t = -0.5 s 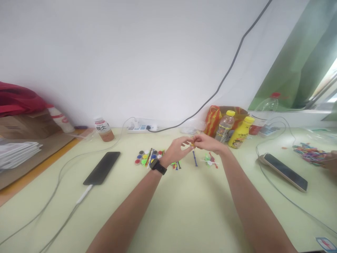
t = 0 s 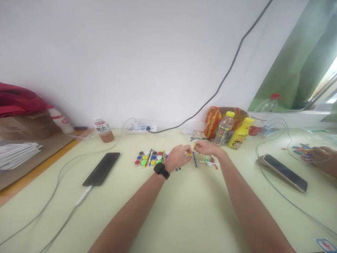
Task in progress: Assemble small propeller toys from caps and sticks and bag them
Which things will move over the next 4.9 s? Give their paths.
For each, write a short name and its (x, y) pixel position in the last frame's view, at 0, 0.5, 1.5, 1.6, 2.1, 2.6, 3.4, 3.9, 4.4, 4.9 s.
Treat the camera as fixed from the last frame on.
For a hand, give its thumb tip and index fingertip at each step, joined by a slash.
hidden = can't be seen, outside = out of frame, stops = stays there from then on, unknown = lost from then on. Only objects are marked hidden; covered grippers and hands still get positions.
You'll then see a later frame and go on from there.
black cap: hidden (211, 148) (186, 139) (186, 140) (185, 144) (184, 153) (184, 158) stops
black stick: hidden (207, 147) (186, 143) (186, 144) (186, 144) (192, 151) stops
left hand: (191, 157)/(191, 155) (188, 157)/(190, 153) (189, 142)/(186, 139) (190, 144)/(188, 142) (189, 150)/(185, 150) (188, 158)/(186, 158) (186, 161)/(185, 155) (179, 151)/(181, 152) (180, 153)/(179, 155) (182, 156)/(181, 152)

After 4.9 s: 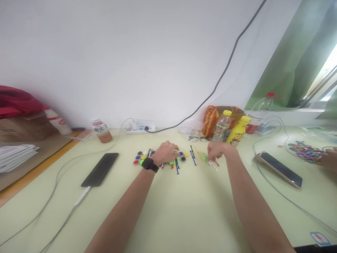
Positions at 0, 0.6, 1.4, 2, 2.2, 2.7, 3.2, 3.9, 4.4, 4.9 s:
white cap: (211, 162) (211, 156) (200, 140) (190, 141) (188, 141) (186, 144) (186, 146) (187, 158) stops
white stick: (214, 166) (211, 157) (199, 138) (190, 137) (188, 138) (188, 144) (189, 150) (195, 153) stops
green stick: hidden (204, 162) (204, 162) (204, 162) (204, 162) (204, 162) (204, 162) (204, 162) (202, 153) (201, 144)
left hand: (181, 155)/(179, 152) (179, 169)/(181, 151) (182, 166)/(179, 154) (190, 149)/(191, 138) (190, 145)/(190, 143) (187, 151)/(187, 150) (185, 153)/(185, 152) (189, 162)/(189, 153) (185, 162)/(186, 157) (189, 161)/(189, 154)
right hand: (212, 163)/(213, 160) (217, 160)/(213, 159) (200, 148)/(204, 144) (187, 148)/(191, 141) (186, 143)/(188, 140) (188, 147)/(186, 147) (188, 148)/(188, 147) (198, 154)/(200, 152) (202, 157)/(203, 153) (196, 149)/(201, 147)

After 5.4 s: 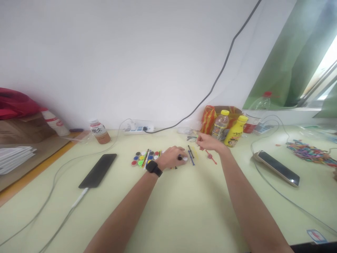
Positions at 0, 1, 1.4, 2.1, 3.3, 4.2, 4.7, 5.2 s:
green cap: hidden (188, 141) (185, 142) (185, 164) (179, 161) stops
green stick: (197, 136) (188, 138) (186, 138) (196, 149) (199, 153) (199, 153) (196, 156) (194, 158)
red cap: (210, 156) (210, 156) (210, 156) (210, 156) (188, 141) (185, 162) stops
red stick: (213, 160) (213, 160) (213, 160) hidden (189, 138) (200, 150) (197, 156) (195, 158)
left hand: (186, 162)/(189, 158) (188, 152)/(188, 139) (186, 146)/(189, 138) (185, 166)/(188, 166) (191, 147)/(191, 146) (187, 168)/(188, 164) (189, 164)/(188, 159) (181, 165)/(183, 150)
right hand: (198, 145)/(199, 143) (187, 142)/(190, 139) (187, 142)/(186, 141) (194, 149)/(194, 147) (185, 144)/(189, 143) (199, 150)/(198, 149) (190, 151)/(190, 149) (189, 154)/(190, 150)

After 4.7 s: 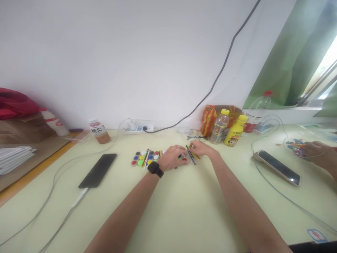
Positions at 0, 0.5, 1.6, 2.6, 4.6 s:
green stick: (196, 155) (194, 157) (190, 159) hidden hidden
red stick: (197, 156) (195, 158) (196, 163) stops
left hand: (189, 163)/(188, 158) (181, 165)/(183, 150) (155, 143)/(156, 139) (159, 160)/(163, 151) unknown
right hand: (190, 150)/(190, 149) (189, 154)/(190, 150) (188, 148)/(187, 145) (162, 160)/(162, 150) (196, 154)/(196, 149)

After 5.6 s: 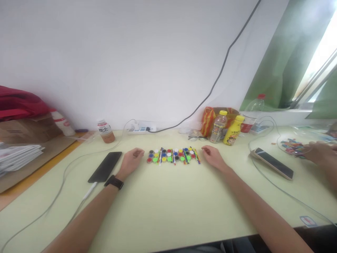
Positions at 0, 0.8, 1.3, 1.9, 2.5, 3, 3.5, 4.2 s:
red cap: (193, 157) (193, 157) (193, 157) (193, 157) (193, 157) (193, 157) (186, 165) (175, 179)
left hand: (144, 152)/(144, 154) (177, 178)/(170, 180) unknown
right hand: (203, 151)/(200, 151) (187, 156)/(184, 152) unknown

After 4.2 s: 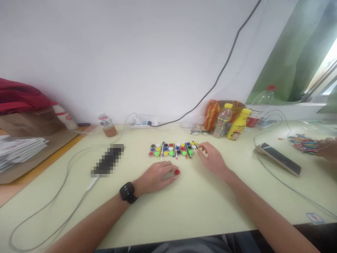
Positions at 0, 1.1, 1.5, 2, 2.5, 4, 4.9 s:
left hand: (175, 176)/(179, 172) (178, 176)/(180, 174) (181, 174)/(179, 171) (182, 173)/(180, 169) (180, 178)/(180, 172) (176, 179)/(182, 173) (179, 177)/(183, 174)
right hand: (199, 151)/(199, 150) (202, 158)/(201, 152) (203, 158)/(200, 152) (203, 158)/(200, 152) (203, 158)/(200, 151) (201, 152)/(201, 153) (201, 152)/(202, 152)

